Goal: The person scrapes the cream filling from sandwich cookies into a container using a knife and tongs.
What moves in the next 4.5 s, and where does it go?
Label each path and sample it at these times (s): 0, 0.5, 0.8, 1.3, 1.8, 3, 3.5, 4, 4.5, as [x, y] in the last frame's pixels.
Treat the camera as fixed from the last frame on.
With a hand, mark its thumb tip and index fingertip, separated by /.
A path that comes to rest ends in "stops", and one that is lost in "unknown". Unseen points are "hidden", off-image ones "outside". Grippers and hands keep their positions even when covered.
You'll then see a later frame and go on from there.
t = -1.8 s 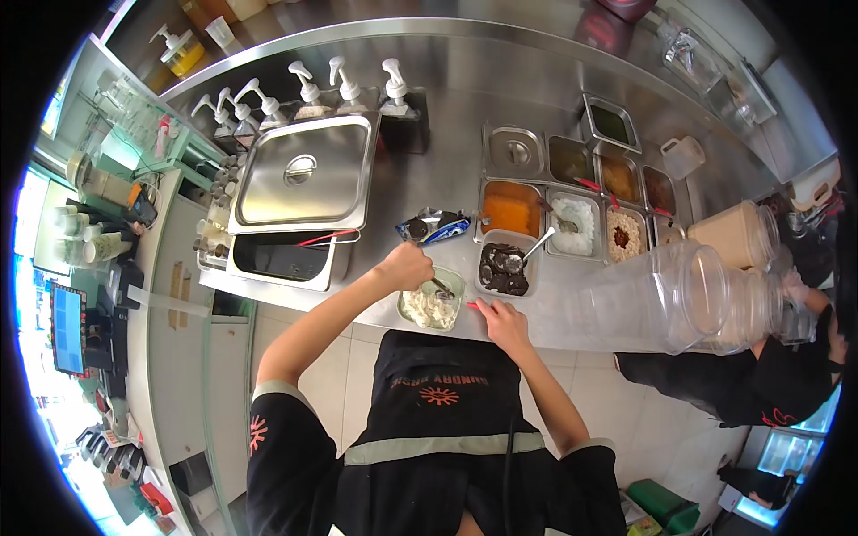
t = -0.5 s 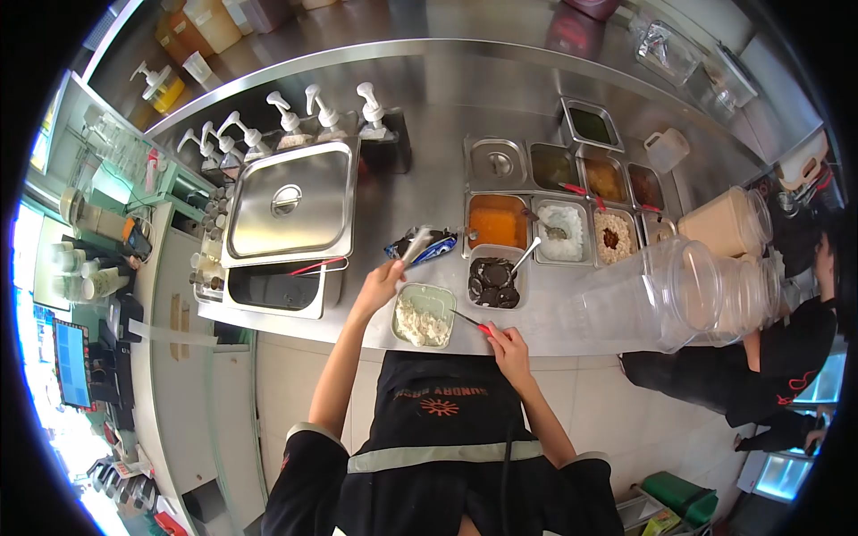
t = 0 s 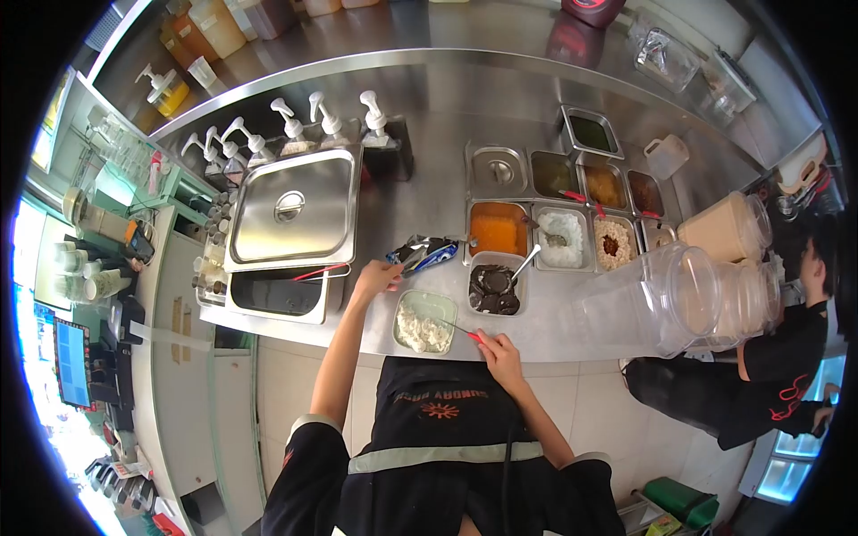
metal tongs: [409, 260] [416, 260] [402, 264] [405, 262] [426, 266] [420, 317] [416, 312] [399, 322] [418, 340]
chocolate cookie with cream filling: hidden hidden [412, 250] [412, 250] [432, 255] [434, 322] [432, 319] [440, 305] [440, 305]
left hand: [400, 267]/[397, 275] [407, 264]/[405, 269] [395, 274]/[389, 271] [400, 268]/[395, 275] [419, 269]/[416, 270] [400, 313]/[398, 311] [395, 312]/[395, 306] [390, 330]/[381, 330] [407, 347]/[405, 356]

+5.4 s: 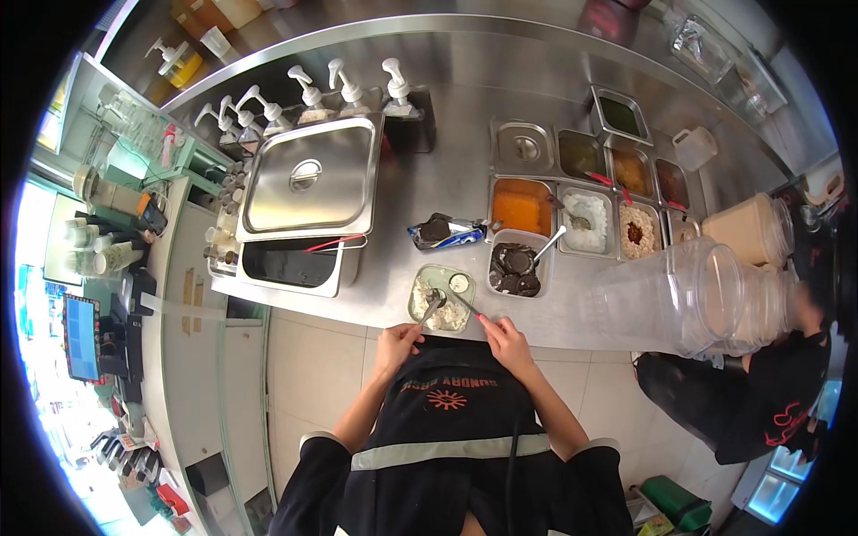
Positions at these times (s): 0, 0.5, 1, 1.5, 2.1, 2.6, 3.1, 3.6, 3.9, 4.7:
metal tongs: [428, 315] [434, 318] [435, 320] [433, 318] [486, 293] [432, 287] [435, 285] [447, 286] stops
red-handled knife: [479, 315] [473, 316] [470, 315] [477, 313] [506, 324] [490, 306] [489, 309] [485, 301] stops
plain chocolate cookie half: [436, 297] [443, 302] [448, 304] [446, 301] [508, 281] hidden hidden hidden hidden hidden
left hand: [419, 327]/[420, 330] [422, 331]/[425, 333] [424, 334]/[426, 336] [421, 331]/[424, 332] [470, 306]/[472, 309] [422, 297]/[422, 303] [423, 294]/[424, 297] [428, 284]/[427, 284] [428, 281]/[427, 282] [423, 276]/[419, 277]
right hand: [489, 333]/[481, 318] [484, 333]/[475, 317] [487, 329]/[475, 314] [488, 327]/[482, 313] [516, 334]/[513, 324] [497, 316]/[497, 305] [498, 320]/[497, 310] [503, 313]/[494, 301] stops

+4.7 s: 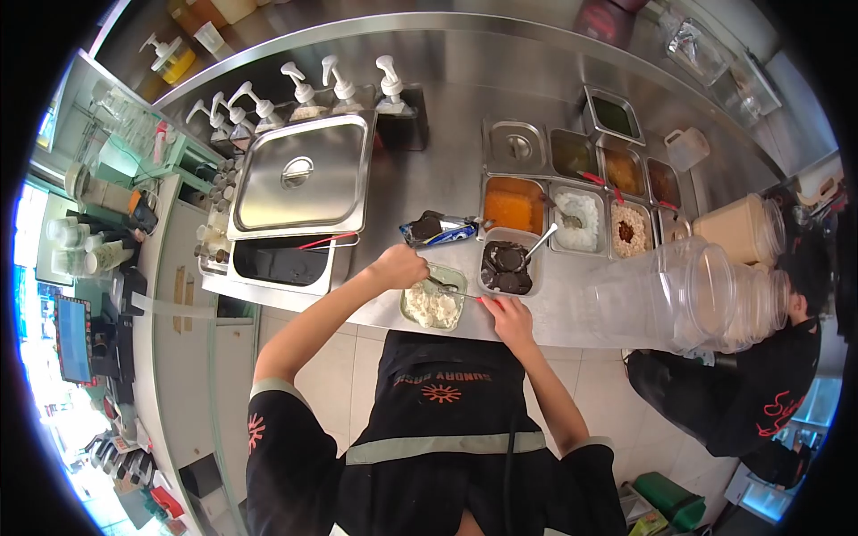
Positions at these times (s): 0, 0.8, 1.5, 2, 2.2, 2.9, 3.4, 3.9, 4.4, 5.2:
metal tongs: [436, 281] [439, 282] [434, 277] [475, 259] [461, 259] [417, 238] [444, 237] [424, 238] [420, 279] [422, 273]
chocolate cookie with cream filling: [449, 288] [444, 289] [440, 285] [499, 259] hidden hidden hidden hidden hidden hidden
chocolate cookie with cream filling: [426, 228] [426, 228] [426, 228] [426, 228] [426, 228] [426, 228] [426, 228] [444, 227] [436, 281] [439, 286]
left hand: [415, 274]/[411, 275] [429, 273]/[420, 276] [421, 266]/[414, 266] [455, 262]/[456, 259] [436, 268]/[444, 262] [416, 241]/[416, 249] [435, 243]/[437, 243] [416, 248]/[415, 243] [399, 285]/[399, 280] [402, 289]/[402, 276]

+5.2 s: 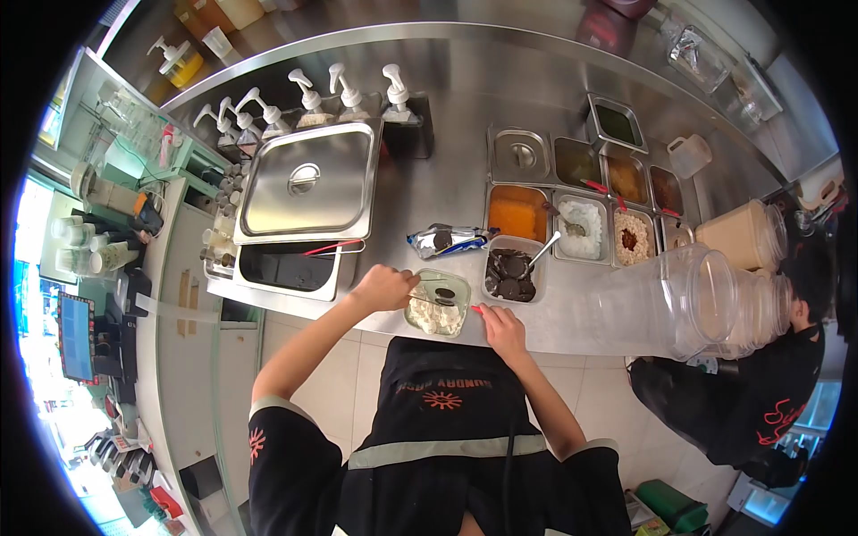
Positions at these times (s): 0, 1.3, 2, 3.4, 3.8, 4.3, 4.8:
metal tongs: [426, 280] [426, 303] [426, 294] [421, 293] [412, 295] [429, 308] [434, 305]
red-handled knife: [473, 307] [479, 318] [474, 320] [458, 310] [468, 308] [480, 327] [482, 328]
left hand: [407, 296]/[407, 283] [410, 307]/[411, 313] [410, 301]/[406, 311] [400, 309]/[406, 311] [395, 309]/[402, 311] [411, 318]/[413, 323] [418, 314]/[420, 318]
right hand: [487, 319]/[483, 307] [490, 328]/[490, 318] [486, 332]/[485, 320] [467, 325]/[462, 310] [478, 320]/[478, 310] [492, 335]/[492, 329] [493, 337]/[494, 332]

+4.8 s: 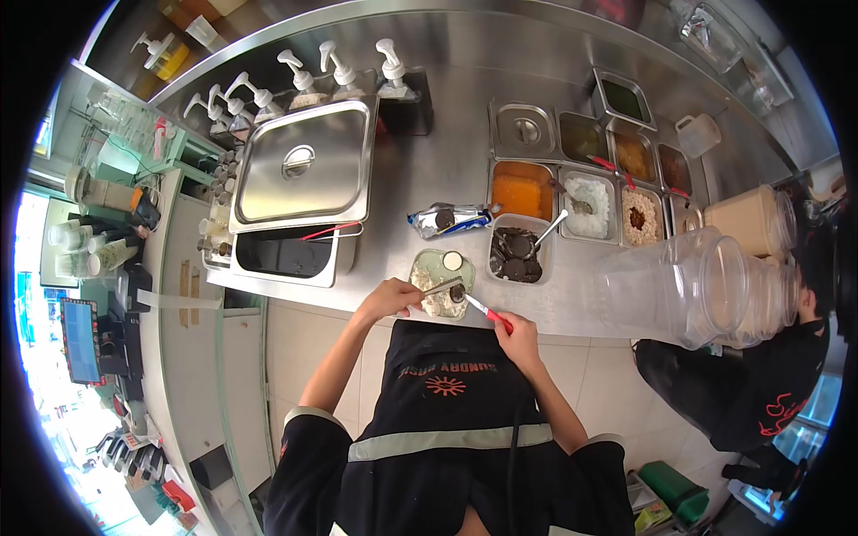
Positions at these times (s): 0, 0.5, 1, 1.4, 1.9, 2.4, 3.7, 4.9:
metal tongs: [437, 288] [450, 289] [445, 282] [435, 281] [474, 251] [422, 261] stops
red-handled knife: [487, 311] [494, 311] [484, 297] [485, 298] [491, 297] [484, 283] [481, 284] [477, 284]
plain chocolate cookie half: [457, 292] [472, 289] [456, 280] [451, 278] [502, 241] hidden hidden hidden
left hand: [421, 297]/[422, 302] [432, 295]/[431, 301] [429, 294]/[428, 298] [421, 287]/[422, 290] [456, 268]/[458, 265] [401, 271]/[404, 269] [413, 270]/[415, 272] [407, 272]/[411, 266]
right hand: [499, 321]/[499, 315] [503, 320]/[504, 313] [492, 312]/[492, 298] [496, 312]/[494, 300] [498, 309]/[498, 298] [493, 294]/[495, 286] stops

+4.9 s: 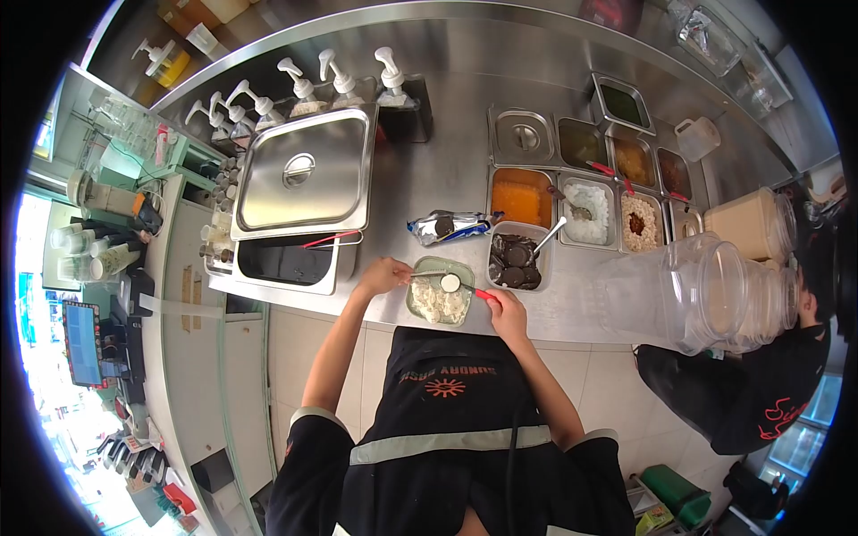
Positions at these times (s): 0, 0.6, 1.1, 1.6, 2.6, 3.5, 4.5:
metal tongs: [426, 273] [427, 274] [432, 280] [433, 284] [443, 277] [441, 273] [436, 265]
left hand: [407, 279]/[411, 273] [407, 281]/[413, 275] [412, 283]/[418, 277] [416, 283]/[420, 279] [420, 270]/[422, 270] [420, 262]/[419, 265] [429, 293]/[425, 271]
right hand: [490, 298]/[490, 291] [496, 300]/[496, 293] [498, 307]/[496, 301] [498, 307]/[497, 300] [501, 305]/[492, 292] [505, 306]/[497, 295] [488, 309]/[484, 296]

